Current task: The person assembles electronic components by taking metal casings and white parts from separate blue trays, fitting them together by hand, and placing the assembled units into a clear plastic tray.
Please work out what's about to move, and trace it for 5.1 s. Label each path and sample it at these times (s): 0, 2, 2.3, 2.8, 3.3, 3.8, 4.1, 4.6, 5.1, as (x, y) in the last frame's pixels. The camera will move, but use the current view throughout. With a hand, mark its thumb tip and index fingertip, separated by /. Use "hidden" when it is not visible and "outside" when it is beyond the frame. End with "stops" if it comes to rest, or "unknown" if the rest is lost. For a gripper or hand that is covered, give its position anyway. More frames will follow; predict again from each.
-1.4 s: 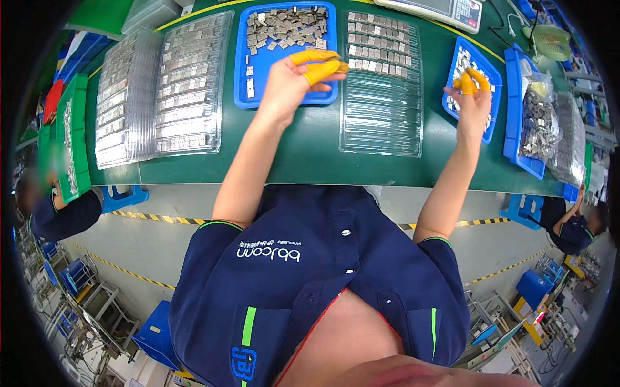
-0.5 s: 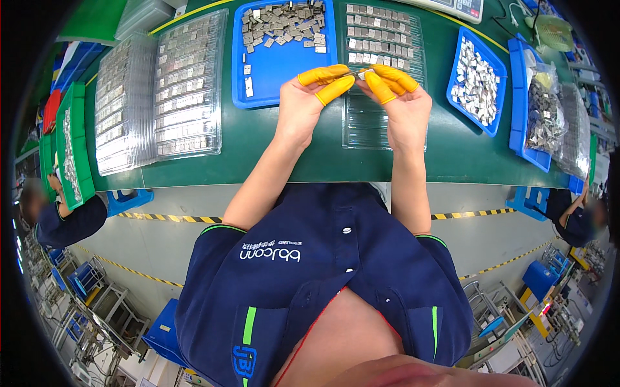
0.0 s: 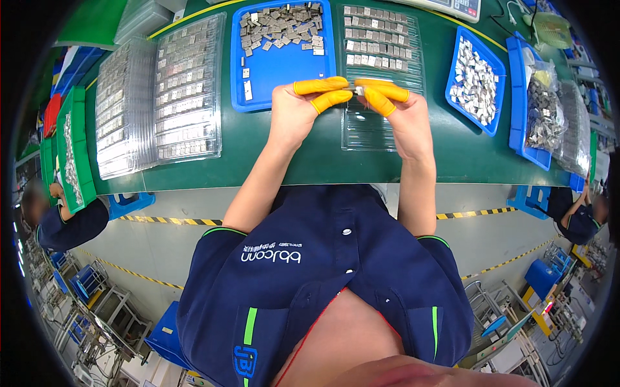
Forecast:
small metal casing: (350, 89) (397, 80) (407, 70) (408, 68) stops
left hand: (342, 94)/(341, 83) (390, 79)/(390, 68) (397, 72)/(396, 60) (402, 91)/(407, 68) (370, 62)/(372, 43) (256, 50)/(244, 47) (262, 50)/(252, 45) (258, 39)/(258, 25) (302, 46)/(297, 33)
right hand: (371, 92)/(368, 79) (419, 99)/(424, 87) (425, 83)/(427, 76) (426, 78)/(420, 65) (475, 89)/(484, 83) (481, 90)/(487, 91) (476, 90)/(484, 91) (465, 83)/(472, 81) (489, 67)/(494, 66)

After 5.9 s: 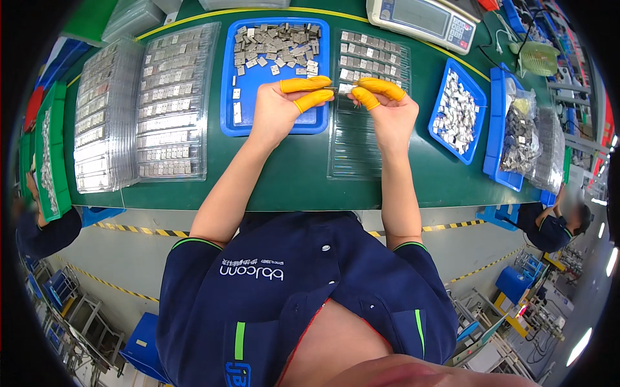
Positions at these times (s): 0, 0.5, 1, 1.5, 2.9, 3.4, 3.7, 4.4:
small metal casing: (331, 89) (337, 97) (345, 87) (330, 97) (342, 103) stops
small metal casing: hidden hidden hidden hidden (301, 73) (312, 65) (317, 70) (321, 81)
small white insert: hidden hidden hidden hidden hidden (414, 77) (359, 73) (352, 76)
left hand: (323, 95)/(325, 82) (325, 100)/(327, 89) (320, 84)/(327, 84) (327, 98)/(327, 97) (296, 77)/(295, 64) (300, 71)/(306, 64) (311, 78)/(315, 68) (315, 83)/(317, 71)
right hand: (356, 92)/(360, 81) (345, 102)/(348, 92) (356, 90)/(358, 83) (344, 108)/(346, 83) (457, 120)/(462, 116) (418, 84)/(423, 73) (361, 83)/(365, 71) (359, 84)/(358, 73)

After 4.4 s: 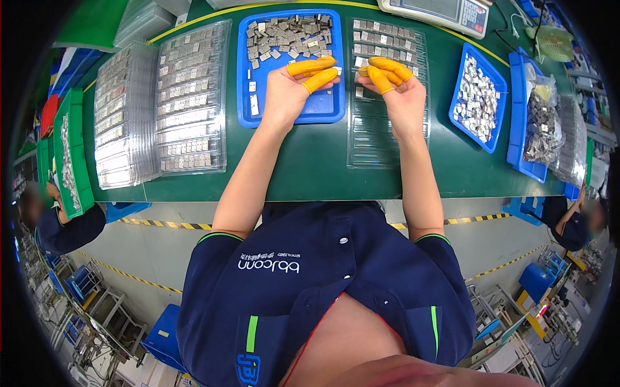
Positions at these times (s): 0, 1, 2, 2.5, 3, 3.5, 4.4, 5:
small metal casing: (337, 71) (346, 78) (369, 95) (365, 96) (366, 90) (366, 90) (366, 90) hidden
small white insert: (366, 64) (350, 79) hidden hidden hidden hidden hidden hidden
small metal casing: hidden hidden hidden hidden hidden (312, 53) (389, 43) (379, 61)
small white insert: hidden hidden hidden hidden hidden hidden (428, 45) (388, 60)
left hand: (330, 72)/(331, 61) (332, 78)/(332, 67) (294, 58)/(291, 50) (311, 73)/(312, 62) (317, 73)/(316, 58) (310, 63)/(308, 48) (383, 49)/(381, 36) (378, 67)/(374, 57)
right hand: (374, 71)/(372, 60) (359, 90)/(360, 73) (380, 100)/(383, 93) (379, 103)/(374, 96) (459, 95)/(469, 90) (470, 104)/(476, 103) (430, 55)/(433, 46) (391, 70)/(393, 61)

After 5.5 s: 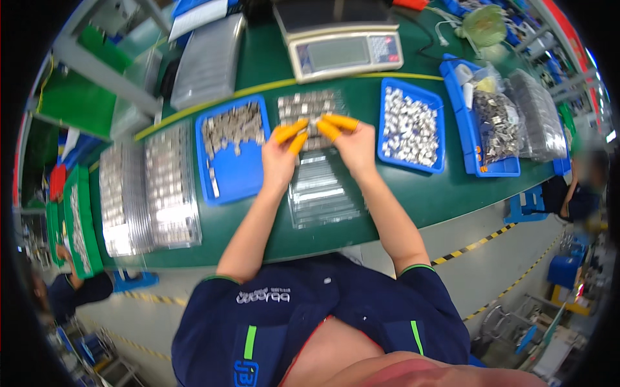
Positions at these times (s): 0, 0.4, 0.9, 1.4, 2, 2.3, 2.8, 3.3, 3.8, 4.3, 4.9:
small metal casing: (308, 126) (313, 129) (313, 129) (308, 130) (312, 135) (309, 132) (312, 149) (298, 186) (301, 162) stops
left hand: (306, 138)/(303, 125) (310, 137)/(315, 129) (307, 135)/(312, 131) (303, 137)/(307, 131) (306, 144)/(308, 136) (305, 141)/(306, 134) (305, 157)/(307, 153) (299, 192)/(300, 186) (255, 189)/(256, 177) (241, 151)/(234, 142) (244, 145)/(241, 138)
right hand: (323, 128)/(324, 118) (325, 126)/(325, 117) (329, 128)/(327, 119) (326, 127)/(323, 119) (326, 134)/(323, 125) (322, 133)/(321, 124) (320, 156)/(312, 144) (307, 196)/(307, 183) (316, 161)/(315, 156) (320, 157)/(319, 150) (401, 133)/(408, 126)

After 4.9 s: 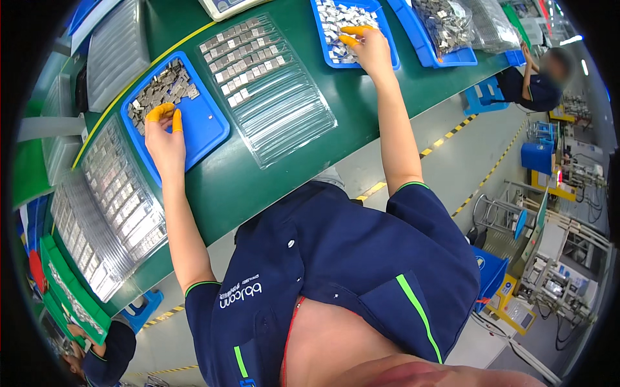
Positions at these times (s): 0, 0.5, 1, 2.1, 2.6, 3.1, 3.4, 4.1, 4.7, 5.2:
small metal casing: hidden (181, 102) (217, 97) (235, 111) (256, 89) stops
small white insert: hidden (353, 18) (227, 77) hidden hidden hidden hidden hidden hidden hidden
small metal casing: hidden hidden hidden hidden hidden hidden hidden (186, 96) (205, 101) (219, 105)
small white insert: hidden hidden hidden hidden hidden hidden hidden hidden (227, 87) (236, 97)
left hand: (180, 109)/(174, 104) (185, 113)/(177, 102) (216, 104)/(212, 94) (233, 117)/(233, 107) (181, 110)/(178, 103) (186, 97)/(175, 91) (184, 96)/(177, 90) (194, 104)/(188, 94) (212, 105)/(209, 94) (226, 110)/(223, 99)
right hand: (348, 40)/(353, 31) (352, 23)/(357, 17) (239, 79)/(234, 69) (242, 114)/(238, 107) (275, 85)/(269, 77) (324, 51)/(326, 38) (355, 50)/(364, 41) (374, 28)/(378, 22) (243, 75)/(240, 67) (245, 99)/(242, 91)

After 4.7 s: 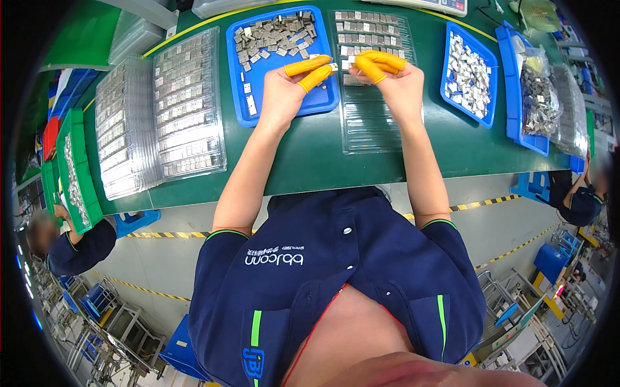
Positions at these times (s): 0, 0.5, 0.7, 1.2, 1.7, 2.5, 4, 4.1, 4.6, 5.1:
small metal casing: (332, 65) (345, 77) (356, 90) (385, 71) (374, 81) stops
small white insert: (348, 64) (351, 77) (359, 91) hidden hidden hidden hidden hidden hidden hidden
small metal casing: hidden hidden hidden hidden hidden (313, 61) (359, 97) (362, 102) (360, 118) (382, 80)
left hand: (325, 71)/(325, 59) (336, 83)/(336, 71) (344, 91)/(347, 81) (323, 70)/(322, 58) (301, 69)/(297, 60) (311, 68)/(307, 60) (352, 102)/(349, 91) (352, 107)/(350, 95) (350, 122)/(350, 109) (309, 84)/(303, 73)
right hand: (369, 62)/(367, 52) (359, 83)/(359, 75) (360, 95)/(358, 85) (390, 80)/(394, 71) (390, 87)/(389, 79) (455, 92)/(459, 84) (373, 99)/(373, 86) (376, 105)/(374, 92) (367, 123)/(362, 113) (394, 84)/(397, 77)

